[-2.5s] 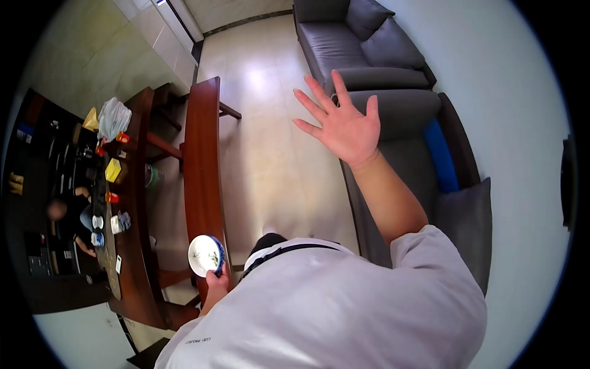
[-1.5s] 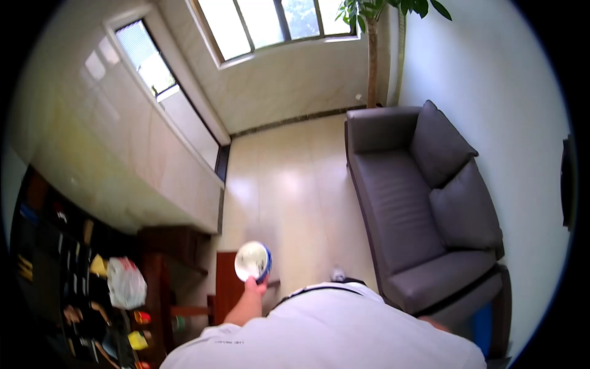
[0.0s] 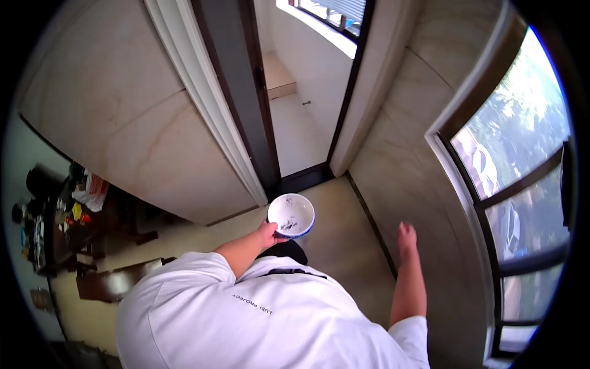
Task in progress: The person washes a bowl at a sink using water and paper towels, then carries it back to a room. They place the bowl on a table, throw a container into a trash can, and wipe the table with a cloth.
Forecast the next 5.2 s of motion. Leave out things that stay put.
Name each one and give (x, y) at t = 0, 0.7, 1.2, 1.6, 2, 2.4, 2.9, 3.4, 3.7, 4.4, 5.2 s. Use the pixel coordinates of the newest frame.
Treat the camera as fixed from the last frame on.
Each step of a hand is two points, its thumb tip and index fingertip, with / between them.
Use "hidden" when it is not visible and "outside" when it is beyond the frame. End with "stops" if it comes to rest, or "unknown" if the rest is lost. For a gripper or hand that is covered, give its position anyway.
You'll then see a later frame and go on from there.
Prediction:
blue and white ceramic bowl: (290, 216) (296, 156) (290, 136) (288, 134) (286, 123) (276, 111) (268, 85) (254, 65) (240, 60) (206, 67) (195, 77)
dark-framed folding door: (235, 83) (235, 83) (215, 84) (207, 83) (230, 93) stops
left hand: (279, 227)/(281, 218) (289, 166)/(284, 162) (292, 144)/(281, 144) (290, 141)/(278, 143) (281, 126)/(274, 127) (274, 118)/(269, 118) (268, 92)/(268, 94) (252, 69)/(250, 72) (238, 64)/(235, 69) (213, 64)/(210, 72) (201, 75)/(197, 85)
right hand: (400, 223)/(399, 224) (274, 51)/(267, 57) (235, 58)/(228, 58) (224, 62)/(219, 61) (240, 64)/(233, 64) (301, 88)/(303, 86) (307, 78)/(309, 79) (325, 78)/(326, 81) (315, 82)/(319, 84) (218, 45)/(219, 46) (168, 76)/(171, 79)

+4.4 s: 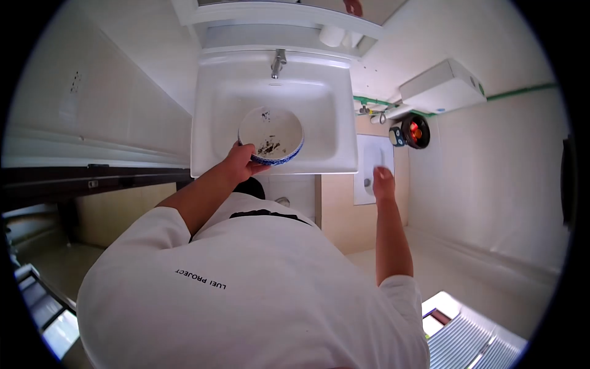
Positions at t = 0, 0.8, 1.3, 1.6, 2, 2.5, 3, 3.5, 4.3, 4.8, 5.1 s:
blue and white ceramic bowl: (271, 135) (265, 109) (263, 117) (266, 118) (267, 117) (277, 110) (274, 114) (277, 132) (275, 121) (275, 111) (273, 106)
left hand: (258, 150)/(257, 140) (252, 121)/(247, 112) (255, 128)/(248, 121) (256, 131)/(248, 124) (255, 130)/(247, 121) (261, 125)/(257, 113) (257, 124)/(257, 120) (256, 131)/(267, 138) (259, 132)/(257, 120) (260, 125)/(254, 111) (260, 120)/(255, 109)
right hand: (375, 168)/(376, 169) (287, 53)/(285, 60) (286, 81)/(272, 84) (283, 85)/(277, 87) (308, 103)/(308, 104) (315, 127)/(314, 127) (316, 93)/(318, 85) (286, 79)/(283, 61) (305, 118)/(305, 102) (314, 120)/(314, 103) (312, 124)/(310, 110)

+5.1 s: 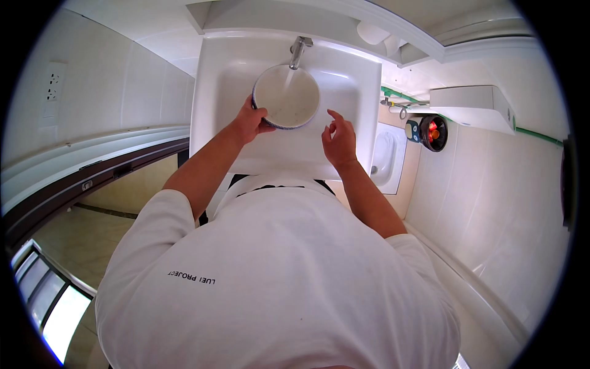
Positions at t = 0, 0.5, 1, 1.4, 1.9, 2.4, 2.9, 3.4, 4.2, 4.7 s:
blue and white ceramic bowl: (286, 96) (281, 88) (273, 88) (252, 83) (233, 67) (223, 62) (222, 62) (222, 62) (225, 59) (225, 57)
white toilet paper roll: (372, 32) (372, 32) (372, 32) (372, 32) (372, 32) (372, 32) (372, 32) (377, 30) (325, 89) (255, 113)
left hand: (268, 113)/(264, 96) (262, 104)/(260, 87) (253, 104)/(250, 87) (233, 100)/(232, 87) (217, 85)/(214, 77) (209, 80)/(210, 72) (209, 79)/(209, 68) (203, 82)/(192, 71) (205, 77)/(192, 73) (260, 119)/(252, 97)

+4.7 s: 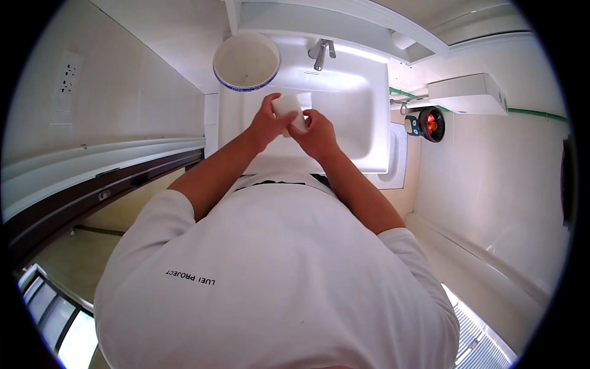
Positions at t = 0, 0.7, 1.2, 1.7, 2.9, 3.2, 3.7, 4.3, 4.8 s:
blue and white ceramic bowl: (246, 62) (246, 62) (246, 62) (246, 62) (246, 62) (246, 62) (246, 62) (248, 63) (281, 94)
white toilet paper roll: (289, 111) (276, 116) (266, 114) (259, 119) (285, 34) (273, 8) stops
strip of white tissue paper: hidden (334, 105) (310, 98) (381, 96) (434, 180) (398, 207) (374, 220) (365, 207) (379, 205)
left hand: (298, 116)/(284, 96) (263, 105)/(277, 94) (252, 100)/(271, 87) (261, 111)/(264, 97) (312, 47)/(284, 29) (294, 9)/outside (233, 78)/(226, 80) (237, 82)/(239, 80) (262, 108)/(264, 104)
right hand: (286, 127)/(302, 119) (369, 99)/(357, 87) (332, 101)/(323, 85) (385, 87)/(362, 62) (431, 200)/(435, 189) (400, 210)/(401, 206) (382, 231)/(383, 229) (378, 212)/(374, 206) (389, 204)/(384, 205)

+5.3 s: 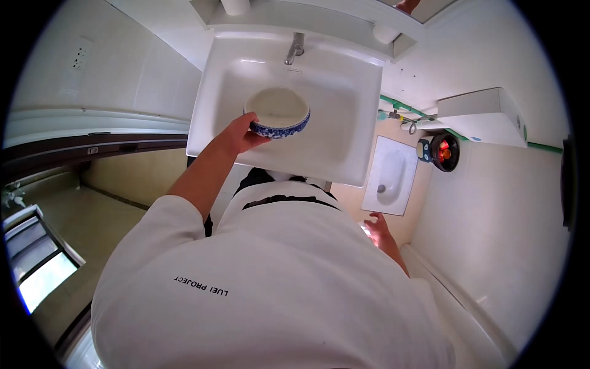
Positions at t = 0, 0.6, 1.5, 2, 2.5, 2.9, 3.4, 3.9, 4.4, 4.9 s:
blue and white ceramic bowl: (277, 113) (279, 115) (257, 109) (267, 110) (263, 116) (255, 120) (248, 113) (244, 111) (243, 109) (240, 117)
strip of white tissue paper: (367, 230) (364, 229) (375, 184) (306, 117) (241, 104) (244, 129) (239, 107) (243, 109) (229, 122) (227, 138)
left hand: (258, 118)/(261, 120) (273, 110)/(265, 115) (246, 108)/(231, 94) (244, 108)/(248, 102) (236, 99)/(246, 99) (233, 103)/(242, 104) (227, 97)/(237, 95) (222, 98)/(231, 95) (220, 96)/(231, 90) (220, 103)/(231, 96)
right hand: (365, 220)/(369, 217) (364, 218)/(365, 221) (381, 173)/(376, 172) (314, 125)/(313, 110) (245, 107)/(241, 103) (249, 139)/(243, 138) (247, 107)/(244, 104) (249, 112)/(248, 108) (236, 121)/(233, 119) (231, 140)/(228, 141)

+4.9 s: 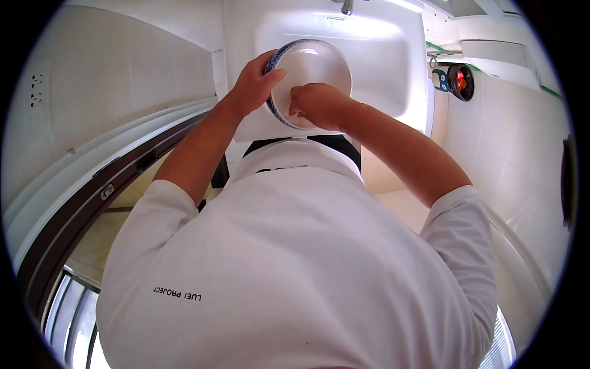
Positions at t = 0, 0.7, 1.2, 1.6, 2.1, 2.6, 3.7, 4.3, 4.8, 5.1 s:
blue and white ceramic bowl: (307, 83) (315, 94) (305, 76) (309, 83) (320, 74) (329, 55) (331, 56) (329, 58) (341, 64) (333, 68)
strip of white tissue paper: (294, 111) (311, 103) (315, 67) (311, 91) (304, 102) (424, 74) (464, 123) (463, 137) (462, 134) (490, 119)
left hand: (282, 70)/(287, 59) (295, 80)/(296, 76) (285, 66)/(286, 60) (288, 80)/(284, 65) (302, 71)/(296, 49) (312, 51)/(298, 43) (326, 54)/(305, 53) (324, 58)/(308, 57) (337, 65)/(328, 64) (329, 70)/(317, 70)
right hand: (302, 113)/(295, 115) (323, 103)/(318, 102) (324, 65)/(317, 63) (321, 91)/(316, 89) (312, 104)/(307, 100) (441, 91)/(438, 87) (490, 147)/(489, 146) (466, 148)/(465, 147) (474, 135)/(474, 135) (505, 126)/(506, 127)

